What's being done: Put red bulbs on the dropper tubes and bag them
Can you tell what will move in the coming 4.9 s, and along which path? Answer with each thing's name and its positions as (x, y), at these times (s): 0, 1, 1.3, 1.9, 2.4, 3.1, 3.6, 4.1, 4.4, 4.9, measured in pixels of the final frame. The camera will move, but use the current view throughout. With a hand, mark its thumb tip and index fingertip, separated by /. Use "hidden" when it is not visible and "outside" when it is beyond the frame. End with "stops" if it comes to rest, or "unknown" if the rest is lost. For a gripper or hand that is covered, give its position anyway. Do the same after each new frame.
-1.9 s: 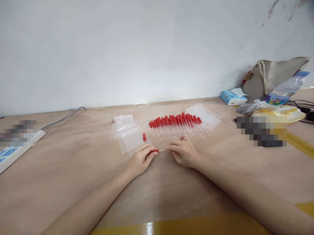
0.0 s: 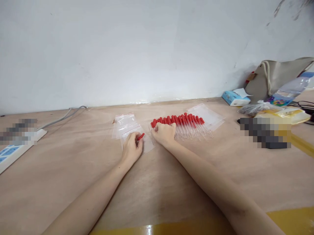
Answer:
red rubber bulb: (141, 137) (145, 140) (148, 142) (151, 143) (153, 149) (151, 143) (140, 123) (145, 127) stops
clear dropper tube: hidden (169, 138) (164, 143) (162, 145) (163, 148) (161, 147) (145, 133) (150, 135) stops
clear zip bag: (145, 144) (145, 144) (145, 144) (145, 144) (145, 144) (145, 144) (145, 144) (145, 144) (142, 143) (136, 141)
left hand: (141, 139)/(142, 136) (148, 141)/(148, 140) (151, 144)/(152, 142) (153, 144)/(154, 144) (155, 150)/(158, 151) (157, 147)/(155, 141) (146, 127)/(143, 124) (150, 128)/(147, 125) (144, 147)/(138, 135) (133, 139)/(136, 134)
right hand: (154, 129)/(157, 131) (180, 142)/(173, 140) (173, 144)/(168, 143) (170, 147)/(165, 145) (172, 147)/(166, 148) (168, 148)/(165, 150) (175, 148)/(171, 146) (177, 145)/(174, 144) stops

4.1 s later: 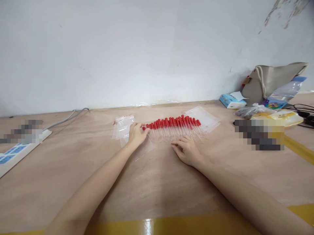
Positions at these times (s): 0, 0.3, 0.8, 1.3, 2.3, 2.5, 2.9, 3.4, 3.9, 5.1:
clear zip bag: (142, 145) (141, 143) (135, 142) (155, 165) (154, 160) (154, 160) (156, 160) (156, 160) (157, 158) (158, 158)
dropper with red bulb: hidden hidden hidden hidden hidden hidden hidden (170, 120) (179, 135) (160, 158)
left hand: (149, 129)/(146, 127) (143, 147)/(138, 136) (132, 139)/(136, 135) (149, 162)/(155, 148) (149, 170)/(155, 153) (149, 169)/(155, 153) (149, 169)/(154, 160) (149, 169)/(155, 161) (153, 165)/(156, 153) (150, 171)/(156, 155)
right hand: (174, 146)/(172, 145) (174, 147)/(170, 145) (173, 147)/(170, 145) (174, 148)/(169, 146) (175, 182)/(162, 167) (175, 177)/(167, 167) (174, 146)/(173, 146) (168, 126)/(168, 120) (179, 135)/(184, 126) (172, 158)/(174, 156)

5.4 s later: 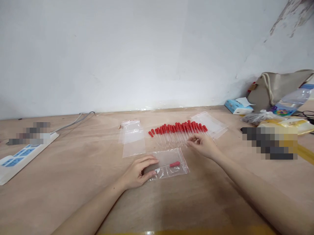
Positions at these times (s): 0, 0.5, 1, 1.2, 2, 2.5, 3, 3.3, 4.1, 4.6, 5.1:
dropper with red bulb: hidden (189, 127) (198, 141) (194, 145) (171, 165) stops
dropper with red bulb: hidden hidden hidden hidden hidden (185, 129) (187, 126) (199, 140) (180, 159) (172, 159) (172, 159)
right hand: (188, 142)/(188, 143) (185, 130)/(185, 132) (193, 142)/(201, 130) (192, 145)/(197, 137) (182, 160)/(178, 161) (183, 132)/(183, 130) (185, 130)/(185, 124) (194, 139)/(202, 127) (184, 158)/(184, 155) (187, 145)/(187, 144) (179, 130)/(180, 127)

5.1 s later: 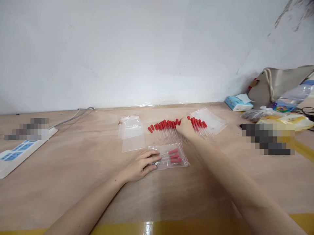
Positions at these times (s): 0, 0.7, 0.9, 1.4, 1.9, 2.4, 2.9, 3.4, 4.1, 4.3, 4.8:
dropper with red bulb: (180, 124) (197, 139) (192, 143) (179, 151) (172, 155) stops
dropper with red bulb: hidden hidden hidden hidden hidden hidden (182, 126) (192, 129) (183, 145) (176, 149) (171, 150)
left hand: (156, 167)/(163, 158) (156, 166)/(163, 156) (156, 166)/(163, 156) (156, 167)/(161, 152) (156, 166)/(162, 154) stops
right hand: (178, 126)/(179, 123) (193, 138)/(201, 133) (191, 141)/(194, 139) (182, 153)/(179, 147) (182, 152)/(182, 149) (182, 133)/(184, 133) (178, 129)/(179, 130) (186, 130)/(188, 120) (186, 144)/(184, 142) (182, 149)/(180, 146) (179, 147)/(178, 148)

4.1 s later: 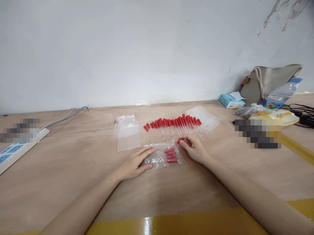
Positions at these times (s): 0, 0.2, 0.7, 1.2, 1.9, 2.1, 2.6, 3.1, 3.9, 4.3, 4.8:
clear zip bag: (163, 154) (163, 155) (163, 155) (164, 156) (164, 157) (165, 159) (163, 144) (134, 145) (110, 138) stops
clear zip bag: (129, 138) (129, 138) (129, 138) (129, 138) (129, 138) (129, 138) (129, 138) (130, 136) (131, 133) (158, 147) (165, 155)
dropper with red bulb: (169, 161) (169, 161) (169, 161) (169, 161) (169, 161) (169, 161) (166, 152) hidden hidden hidden hidden
dropper with red bulb: (167, 157) (167, 157) (167, 157) (167, 157) (167, 157) (167, 157) (167, 148) hidden hidden hidden hidden
dropper with red bulb: (166, 151) (166, 151) (166, 151) (166, 151) (166, 151) (166, 151) (168, 141) hidden hidden hidden hidden
dropper with red bulb: (168, 154) (168, 154) (168, 154) (168, 154) (168, 154) (168, 154) (168, 143) hidden hidden hidden hidden
dropper with red bulb: (178, 142) (171, 147) (167, 148) (166, 150) (166, 150) (166, 150) (169, 137) hidden hidden hidden hidden
left hand: (152, 165)/(156, 149) (152, 165)/(156, 149) (151, 166)/(157, 151) (152, 166)/(158, 155) (152, 168)/(158, 156) (152, 169)/(159, 156) (146, 150)/(144, 138) (134, 140)/(130, 136) (136, 142)/(134, 137) (144, 156)/(152, 147) (156, 168)/(162, 153)
right hand: (181, 141)/(180, 140) (178, 146)/(175, 144) (174, 145)/(173, 145) (177, 146)/(175, 149) (174, 150)/(177, 147) (174, 151)/(178, 153) (179, 141)/(178, 142) (166, 156)/(168, 157) (179, 145)/(180, 142) (180, 143)/(181, 141) (180, 133)/(178, 130)

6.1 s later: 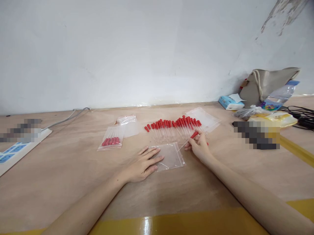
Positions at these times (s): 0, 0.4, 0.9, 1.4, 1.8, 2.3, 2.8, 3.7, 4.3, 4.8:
dropper with red bulb: (191, 138) (182, 149) (176, 154) (173, 154) (171, 158) (168, 157) stops
dropper with red bulb: (207, 144) (207, 144) (207, 144) (207, 144) (207, 144) (206, 142) (205, 141) (175, 151) (167, 153) (167, 153)
right hand: (187, 138)/(194, 129) (184, 150)/(185, 146) (182, 153)/(181, 152) (182, 154)/(182, 152) (179, 158)/(177, 157) (185, 149)/(184, 147) (202, 145)/(204, 145) (181, 152)/(178, 147) (179, 144)/(178, 139) (178, 129)/(177, 125)

